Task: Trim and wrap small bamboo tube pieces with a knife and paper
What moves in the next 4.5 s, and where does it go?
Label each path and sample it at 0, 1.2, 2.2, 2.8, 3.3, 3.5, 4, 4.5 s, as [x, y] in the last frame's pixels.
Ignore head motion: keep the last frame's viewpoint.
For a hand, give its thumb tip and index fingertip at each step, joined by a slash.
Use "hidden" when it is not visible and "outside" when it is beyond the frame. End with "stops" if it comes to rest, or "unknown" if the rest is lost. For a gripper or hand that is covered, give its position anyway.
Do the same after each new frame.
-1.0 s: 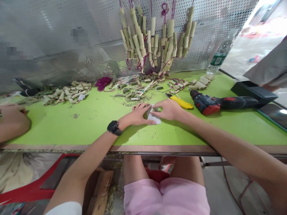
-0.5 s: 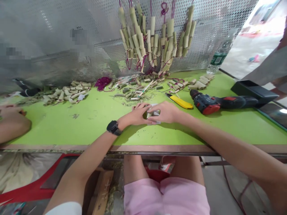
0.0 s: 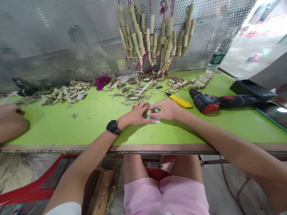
pale green bamboo tube: [150, 112] [149, 114] [151, 111] [155, 106] [152, 108] [151, 108] [153, 112] [154, 108]
left hand: [157, 122]/[154, 107] [156, 123]/[154, 107] [156, 122]/[154, 107] [156, 122]/[153, 106] [157, 122]/[152, 103] [156, 123]/[151, 99] [157, 122]/[154, 106] [158, 123]/[154, 104]
right hand: [150, 114]/[149, 110] [149, 116]/[147, 112] [151, 114]/[150, 109] [154, 109]/[155, 105] [152, 110]/[152, 108] [151, 110]/[153, 107] [154, 115]/[152, 110] [153, 113]/[152, 108]

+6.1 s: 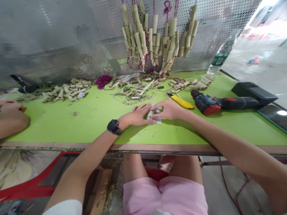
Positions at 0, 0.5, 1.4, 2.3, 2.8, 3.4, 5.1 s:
pale green bamboo tube: [151, 113] [152, 111] [155, 101] [153, 98] [153, 99] [153, 102] [169, 92]
left hand: [158, 122]/[155, 104] [158, 121]/[154, 104] [156, 106]/[153, 101] [153, 102]/[150, 99] [153, 103]/[150, 99] [150, 102]/[148, 102] unknown
right hand: [152, 114]/[151, 109] [153, 113]/[152, 108] [158, 97]/[150, 101] [157, 95]/[155, 97] [152, 102]/[154, 98] [154, 100]/[154, 99] [170, 96]/[170, 94]

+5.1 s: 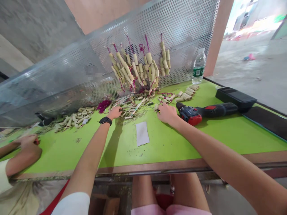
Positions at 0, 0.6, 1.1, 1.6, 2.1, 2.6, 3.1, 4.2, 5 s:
pale green bamboo tube: [157, 108] [149, 112] [152, 109] stops
short dark green bamboo tube: hidden [130, 115] [131, 118] [135, 118] [136, 118] [136, 121] [137, 121] [136, 119] [134, 119]
right hand: [159, 112]/[159, 109] [146, 114]/[146, 111] [139, 117]/[137, 116] [141, 122]/[137, 116] [142, 122]/[137, 116] [139, 119]/[138, 119] [141, 119]/[140, 120] [144, 119]/[145, 120] [144, 121]/[145, 124]

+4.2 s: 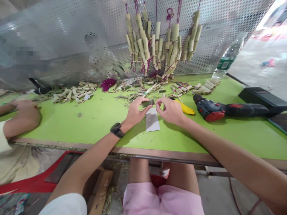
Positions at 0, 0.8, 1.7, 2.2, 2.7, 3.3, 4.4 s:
olive green bamboo tube: hidden hidden hidden hidden [140, 81] [151, 103] [149, 107]
left hand: [154, 106]/[149, 102] [148, 104]/[145, 103] [133, 88]/[132, 86] [139, 88]/[138, 86] [142, 85]/[142, 83] [155, 105]/[153, 101] [152, 110]/[150, 105]
right hand: [157, 105]/[157, 107] [155, 108]/[156, 111] [157, 112]/[154, 115] [156, 113]/[154, 116] [157, 111]/[155, 113] [153, 106]/[152, 100] [154, 109]/[150, 103]

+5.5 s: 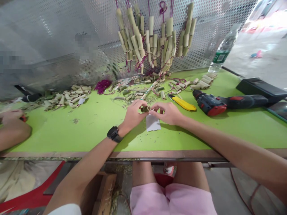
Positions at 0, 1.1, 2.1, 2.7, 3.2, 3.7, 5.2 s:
olive green bamboo tube: [146, 109] [148, 106] [149, 107] [141, 100] [145, 103] [149, 107] [150, 107]
left hand: [152, 108]/[146, 109] [152, 109]/[151, 105] [155, 110]/[154, 105] [147, 103]/[143, 99] [150, 107]/[148, 102] [153, 110]/[152, 105] [154, 110]/[151, 105]
right hand: [148, 112]/[150, 112] [152, 110]/[151, 108] [153, 104]/[157, 112] [160, 95]/[167, 102] [159, 98]/[158, 97] [151, 105]/[152, 110] [152, 103]/[158, 111]

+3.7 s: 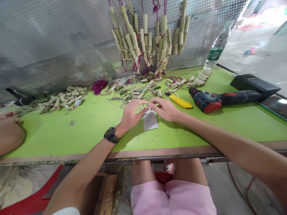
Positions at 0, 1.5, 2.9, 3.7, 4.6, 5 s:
olive green bamboo tube: [145, 106] [146, 106] [137, 98] [152, 111] [151, 113] [153, 110]
left hand: [150, 109]/[148, 104] [151, 109]/[148, 104] [137, 99]/[134, 93] [151, 122]/[149, 108] [151, 125]/[148, 108] [151, 125]/[148, 108]
right hand: [148, 104]/[149, 109] [148, 102]/[155, 109] [157, 89]/[157, 97] [151, 112]/[148, 110] [148, 115]/[148, 114] [150, 112]/[150, 110]

